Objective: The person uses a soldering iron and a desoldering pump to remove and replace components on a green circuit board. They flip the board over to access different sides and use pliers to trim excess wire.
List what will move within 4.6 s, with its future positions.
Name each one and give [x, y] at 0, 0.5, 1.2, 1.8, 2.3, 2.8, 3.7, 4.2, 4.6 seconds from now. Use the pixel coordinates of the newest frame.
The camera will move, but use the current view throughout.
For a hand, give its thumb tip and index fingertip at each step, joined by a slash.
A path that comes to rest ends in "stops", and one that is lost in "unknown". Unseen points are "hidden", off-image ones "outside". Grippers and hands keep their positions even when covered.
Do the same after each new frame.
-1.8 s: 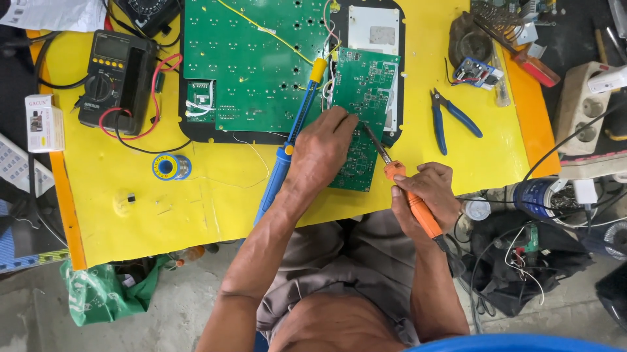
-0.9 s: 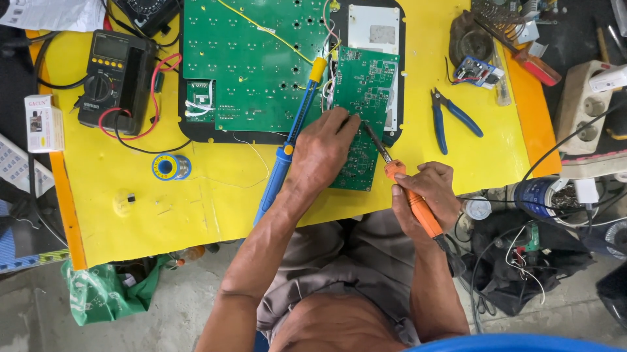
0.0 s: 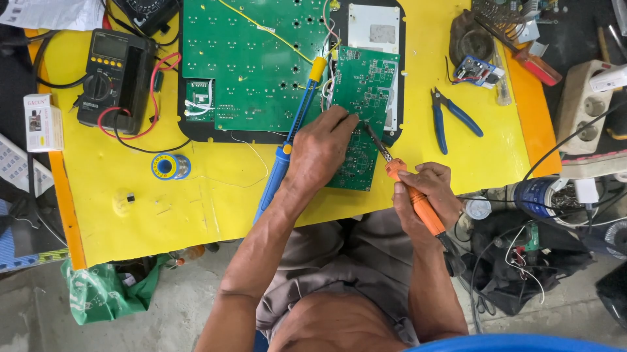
orange soldering iron: [405, 181] [404, 182] [403, 180] [438, 181] [483, 159] [388, 181] [444, 180] [428, 163] [423, 161]
blue and yellow desoldering pump: [288, 144] [288, 144] [288, 144] [292, 145] [296, 197] [322, 225] [403, 48] [418, 46] [419, 47]
left hand: [348, 124]/[356, 123] [348, 123]/[357, 122] [352, 119]/[357, 122] [306, 177]/[275, 139] [293, 213]/[286, 192] [347, 222]/[351, 217] [374, 48]/[428, 31] [403, 60]/[441, 21] [402, 64]/[438, 26]
right hand: [397, 183]/[402, 177] [398, 180]/[402, 178] [394, 181]/[397, 174] [433, 185]/[436, 178] [490, 190]/[487, 159] [396, 223]/[381, 178] [451, 193]/[448, 184] [439, 166]/[429, 161] [433, 162]/[422, 155]

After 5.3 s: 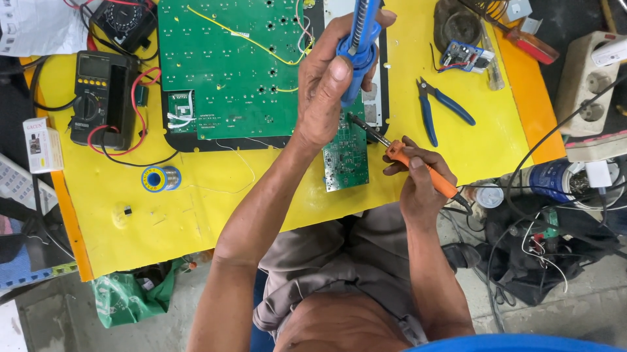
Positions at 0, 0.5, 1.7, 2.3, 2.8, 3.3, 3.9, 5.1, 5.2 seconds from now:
orange soldering iron: [405, 157] [404, 158] [404, 158] [433, 168] [465, 160] [438, 147] [394, 138] [318, 117] [306, 109]
blue and yellow desoldering pump: [359, 49] [362, 48] [371, 47] [274, 97] [295, 151] [298, 150] [300, 151] [258, 132] [259, 132]
narrow green circuit board: [346, 127] [346, 127] [346, 127] [346, 127] [336, 123] [336, 121] [333, 124] [280, 119] [278, 119]
left hand: [339, 68]/[383, 23] [344, 66]/[385, 18] [370, 59]/[386, 15] [319, 96]/[289, 73] [312, 163]/[296, 145] [315, 161]/[300, 144] [319, 163]/[300, 142] [269, 156]/[280, 139] [275, 159]/[282, 140]
right hand: [415, 159]/[405, 153] [416, 159]/[407, 156] [415, 159]/[405, 154] [444, 176]/[434, 166] [467, 175]/[467, 159] [427, 164]/[441, 142] [365, 163]/[404, 134] [300, 156]/[309, 117] [286, 147]/[295, 109]

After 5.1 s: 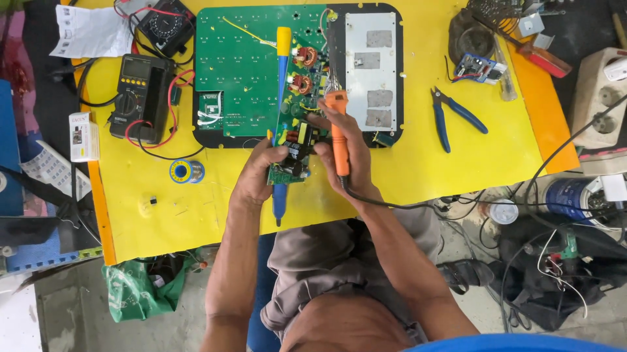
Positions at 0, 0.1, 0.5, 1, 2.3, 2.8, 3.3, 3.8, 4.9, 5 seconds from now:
orange soldering iron: [337, 112] [326, 105] [324, 102] [324, 102] [361, 107] [542, 87] [519, 46] stops
blue-handled cutting pliers: [451, 113] [451, 113] [451, 113] [451, 113] [451, 113] [451, 113] [448, 110] [347, 129] [321, 128] [319, 128]
left hand: [289, 149]/[299, 136] [295, 151]/[301, 137] [303, 155]/[306, 137] [301, 155]/[302, 140] [294, 152]/[297, 140] [287, 151]/[296, 136] [289, 153]/[302, 138] [282, 152]/[290, 140] [285, 152]/[294, 138] [288, 151]/[297, 138]
right hand: [318, 148]/[329, 113] [305, 139]/[317, 104] [304, 135]/[315, 103] [307, 135]/[317, 104] [347, 136]/[357, 106] [551, 93]/[550, 83] [443, 105]/[473, 92] [346, 144]/[349, 105] [319, 133]/[317, 113] [313, 133]/[316, 115]

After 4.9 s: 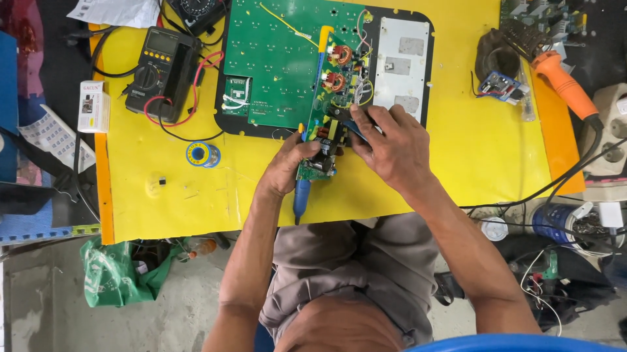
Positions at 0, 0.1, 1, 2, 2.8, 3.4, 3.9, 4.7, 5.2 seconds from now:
blue and yellow desoldering pump: [310, 127] [309, 127] [311, 126] [311, 127] [310, 128] [338, 138] [354, 148] [355, 136] [356, 136]
narrow green circuit board: [329, 110] [329, 110] [330, 109] [329, 110] [329, 111] [363, 113] [382, 126] stops
blue-handled cutting pliers: [357, 126] [356, 126] [355, 125] [355, 123] [356, 125] [425, 129] [418, 149] [412, 150] [407, 148]
left hand: [313, 147]/[319, 135] [317, 147]/[323, 135] [310, 148]/[313, 139] [311, 148]/[315, 141] [317, 145]/[319, 137] [369, 172]/[337, 128] [361, 163]/[343, 131] [361, 155]/[354, 132] [362, 153]/[356, 132]
right hand: [351, 132]/[353, 112] [347, 131]/[352, 113] [351, 130]/[351, 112] [352, 129]/[353, 112] [345, 130]/[353, 115] [427, 136]/[414, 126] [420, 154]/[410, 146] [398, 154]/[412, 138] [395, 150]/[407, 136]

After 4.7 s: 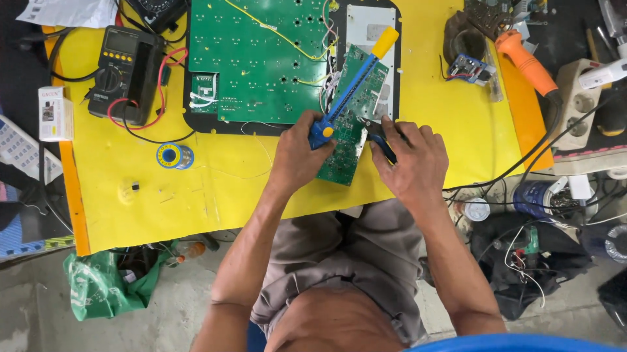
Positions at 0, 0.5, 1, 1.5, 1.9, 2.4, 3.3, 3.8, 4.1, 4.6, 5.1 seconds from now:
blue-handled cutting pliers: [381, 137] [376, 135] [381, 135] [428, 124] [432, 128] stops
small green circuit module: [378, 131] [378, 131] [378, 131] [378, 131] [390, 127] [370, 117] [363, 112] [360, 113] [361, 113] [370, 112] [367, 111]
right hand: [369, 142]/[382, 125] [366, 138]/[377, 124] [372, 136]/[382, 120] [408, 125]/[425, 109] [392, 131]/[393, 125] [369, 120]/[365, 108] [367, 114]/[359, 105] [364, 117]/[359, 109] [363, 115]/[360, 108] [370, 113]/[368, 102] [366, 113]/[366, 102]

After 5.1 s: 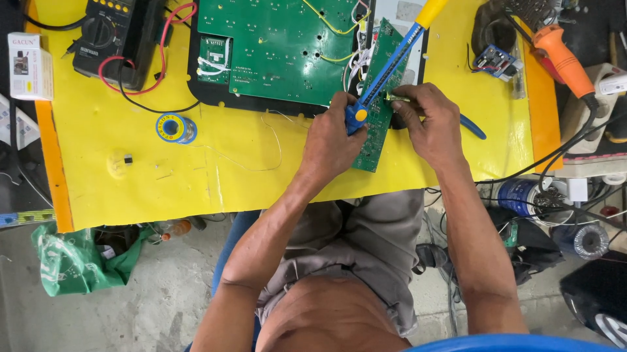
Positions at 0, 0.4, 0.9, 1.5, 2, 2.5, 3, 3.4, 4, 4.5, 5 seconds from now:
blue and yellow desoldering pump: [360, 110] [360, 111] [360, 111] [361, 111] [360, 111] [360, 111] [358, 111] [330, 105] [341, 112] [351, 112] [351, 111]
left hand: [364, 130]/[356, 106] [364, 130]/[356, 106] [363, 130]/[356, 106] [364, 130]/[355, 107] [363, 130]/[356, 106] [363, 130]/[355, 106] [362, 130]/[354, 105] [348, 128]/[340, 106] [357, 128]/[347, 110] [363, 128]/[352, 108] [365, 129]/[353, 108]
right hand: [395, 100]/[396, 88] [393, 100]/[395, 91] [390, 99]/[391, 94] [397, 103]/[397, 91] [396, 100]/[395, 88] [394, 100]/[394, 90] [394, 100]/[392, 92] [413, 109]/[410, 101] [401, 105]/[400, 95] [398, 99]/[395, 89] [394, 100]/[393, 93]

